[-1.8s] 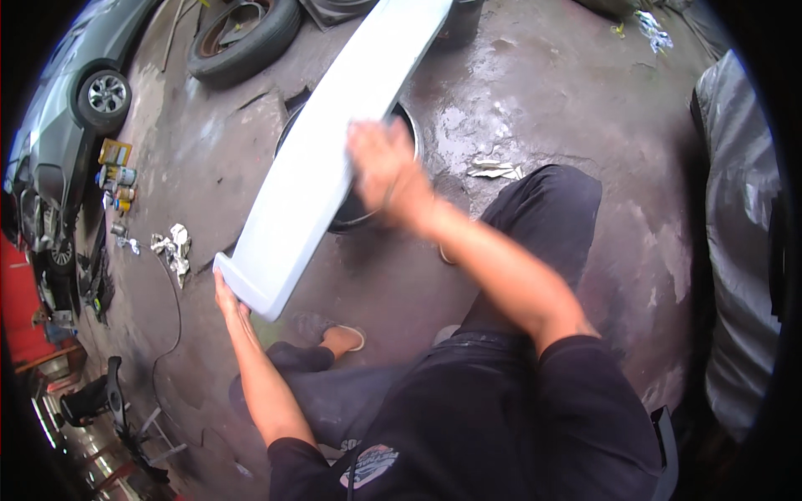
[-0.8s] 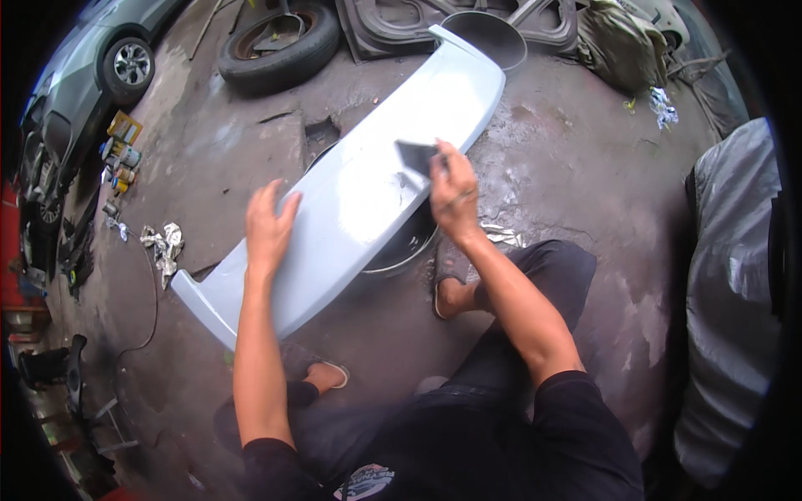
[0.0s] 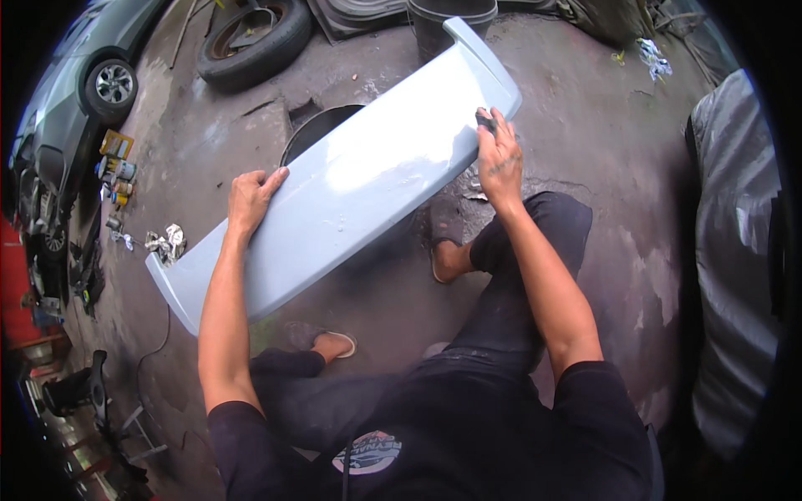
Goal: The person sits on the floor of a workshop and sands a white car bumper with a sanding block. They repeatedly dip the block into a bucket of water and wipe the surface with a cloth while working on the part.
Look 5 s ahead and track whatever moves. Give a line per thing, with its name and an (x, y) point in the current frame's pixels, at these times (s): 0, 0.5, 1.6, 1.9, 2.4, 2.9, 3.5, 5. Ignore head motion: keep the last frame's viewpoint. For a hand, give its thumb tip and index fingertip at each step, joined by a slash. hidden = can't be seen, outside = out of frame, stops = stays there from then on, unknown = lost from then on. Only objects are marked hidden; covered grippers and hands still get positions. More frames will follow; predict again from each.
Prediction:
white car spoiler: (355, 188) (361, 196) (376, 195) (378, 190) (381, 188) (385, 179) (397, 176) (363, 184)
dark gray sandpaper piece: (485, 121) (432, 139) (435, 156) (454, 97) (457, 154) (512, 117) (508, 85) (381, 165)
left hand: (288, 169)/(268, 193) (316, 172)/(297, 176) (314, 174)/(296, 178) (312, 172)/(295, 177) (312, 173)/(295, 179) (313, 176)/(295, 178) (310, 179)/(293, 180) (306, 160)/(290, 173)
right hand: (480, 134)/(483, 114) (428, 147)/(430, 119) (437, 154)/(432, 124) (451, 111)/(456, 86) (457, 153)/(457, 123) (504, 117)/(507, 92) (503, 88)/(500, 67) (383, 197)/(373, 163)

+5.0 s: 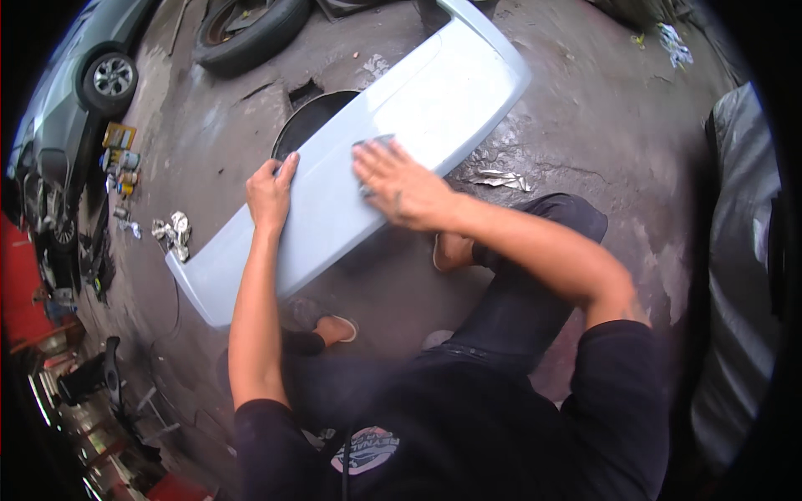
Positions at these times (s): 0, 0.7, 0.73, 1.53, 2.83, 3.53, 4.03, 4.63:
white car spoiler: (357, 175) (322, 193) (320, 194) (240, 220) (240, 190) (248, 188) (247, 188) (267, 200)
dark gray sandpaper piece: (372, 157) (404, 239) (402, 238) hidden hidden hidden hidden hidden
yellow-backed sandpaper sheet: hidden hidden hidden hidden hidden hidden (377, 155) (368, 193)
left hand: (295, 154)/(281, 167) (293, 270)/(289, 227) (289, 268)/(285, 226) (257, 243)/(246, 217) (231, 217)/(217, 198) (232, 221)/(219, 198) (233, 224)/(219, 201) (254, 244)/(241, 218)
right hand: (375, 191)/(364, 155) (402, 252)/(397, 231) (401, 254)/(395, 232) (341, 197)/(341, 188) (366, 164)/(355, 148) (380, 147)/(372, 133) (389, 181)/(374, 172) (388, 180)/(386, 169)

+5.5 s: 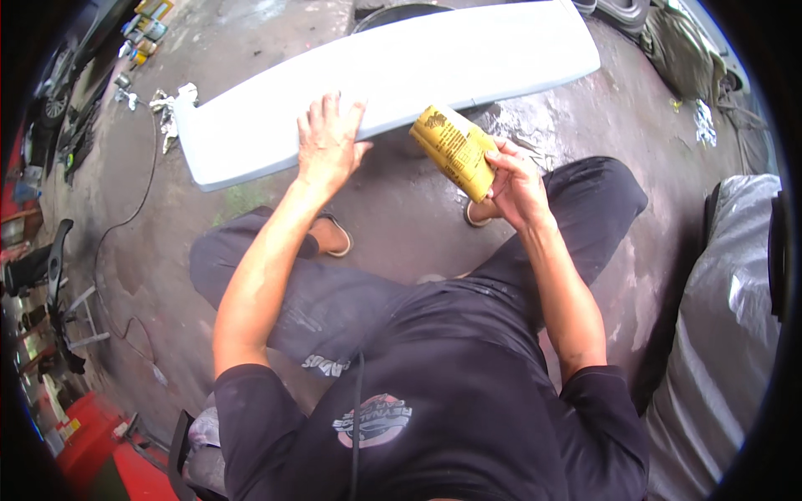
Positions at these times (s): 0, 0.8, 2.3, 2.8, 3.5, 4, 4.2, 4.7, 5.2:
white car spoiler: (388, 81) (377, 77) (370, 92) (346, 102) (356, 120) (347, 121) (345, 118) (355, 104) (354, 104)
yellow-backed sandpaper sheet: (455, 150) (404, 139) (354, 47) (356, 48) (279, 76) (236, 91) (245, 91) (200, 112) (199, 107)
left hand: (358, 143)/(362, 97) (389, 147)/(386, 126) (203, 130)/(181, 141) (198, 132)/(216, 152) (188, 139)/(208, 153) (189, 142)/(209, 156) (192, 138)/(211, 154) (191, 140)/(208, 153) (192, 147)/(208, 159)
right hand: (492, 153)/(478, 141) (430, 131)/(427, 118) (370, 66)/(353, 44) (373, 71)/(351, 50) (317, 87)/(295, 77) (257, 108)/(243, 99) (256, 107)/(242, 94) (211, 142)/(202, 120) (192, 127)/(198, 108)

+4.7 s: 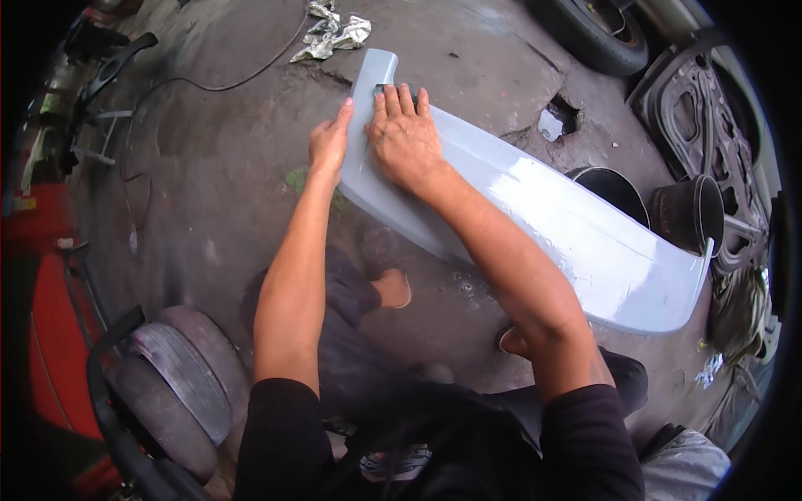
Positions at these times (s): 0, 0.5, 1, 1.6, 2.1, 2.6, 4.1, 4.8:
white car spoiler: (520, 219) (518, 218) (509, 215) (518, 217) (522, 222) (517, 219) (563, 247) (589, 267)
yellow-backed sandpaper sheet: (386, 93) (386, 82) (373, 58) (582, 187) (589, 192) (574, 185) (644, 230) (698, 242)
left hand: (348, 105)/(349, 127) (343, 113)/(345, 132) (343, 131)/(351, 135) (334, 126)/(342, 132) (325, 116)/(331, 125) (332, 106)/(338, 115) (610, 214)/(579, 192) (620, 238)/(588, 213)
right hand: (374, 136)/(381, 102) (364, 98)/(382, 81) (372, 93)/(368, 66) (570, 210)/(578, 181) (582, 208)/(587, 182) (589, 228)/(571, 197) (620, 224)/(639, 226) (689, 238)/(693, 243)

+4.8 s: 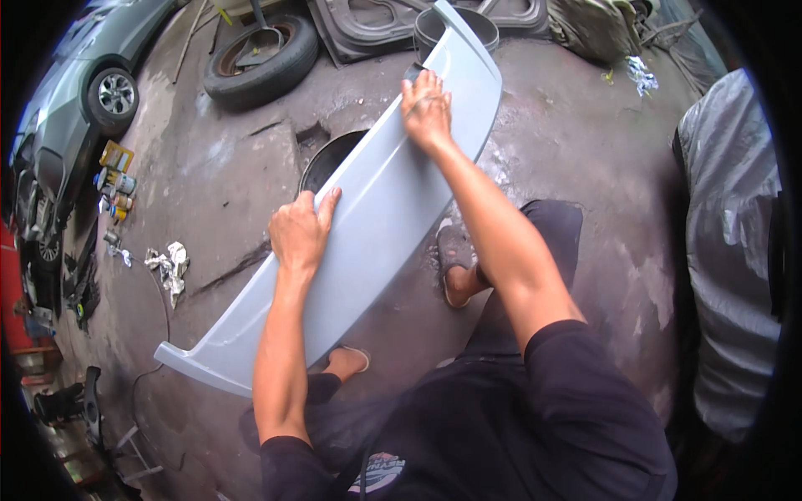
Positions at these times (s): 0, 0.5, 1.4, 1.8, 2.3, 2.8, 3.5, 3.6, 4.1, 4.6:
white car spoiler: (361, 225) (378, 208) (360, 220) (378, 201) (386, 201) (388, 198) (388, 201) (384, 200) (392, 191) (396, 185)
yellow-backed sandpaper sheet: (415, 78) (428, 77) (397, 121) (439, 121) (464, 97) (463, 79) (458, 67) (483, 94) (494, 107) (503, 114)
left hand: (338, 192)/(311, 212) (330, 190)/(306, 208) (316, 195)/(298, 218) (367, 151)/(345, 158) (373, 149)/(351, 175) (380, 154)/(354, 178) (381, 153)/(355, 176) (380, 156)/(354, 179) (374, 156)/(349, 177) (365, 154)/(340, 176)
right hand: (398, 93)/(421, 81) (414, 97)/(425, 78) (408, 142)/(408, 117) (448, 141)/(447, 117) (470, 110)/(469, 91) (468, 85)/(463, 73) (469, 81)/(466, 67) (485, 103)/(482, 85) (492, 114)/(492, 96) (503, 114)/(502, 102)

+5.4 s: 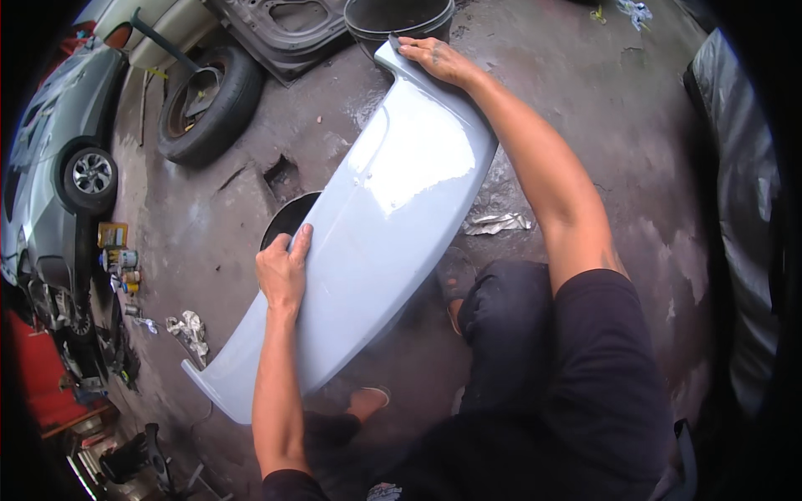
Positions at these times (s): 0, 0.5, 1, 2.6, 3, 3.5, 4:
white car spoiler: (357, 244) (362, 240) (349, 254) (338, 279) (343, 281) (346, 275) (327, 291)
yellow-backed sandpaper sheet: (396, 44) (455, 85) (444, 163) (332, 279) (391, 215) (421, 105) (302, 337)
left hand: (308, 229)/(292, 256) (303, 230)/(288, 261) (302, 224)/(289, 253) (307, 221)/(298, 242) (311, 222)/(300, 247) (316, 223)/(303, 246) (310, 226)/(307, 238)
right hand: (408, 52)/(406, 45) (472, 103)/(465, 95) (449, 182)/(454, 140) (356, 295)/(339, 263) (398, 253)/(388, 209) (433, 122)/(424, 95) (310, 363)/(294, 339)

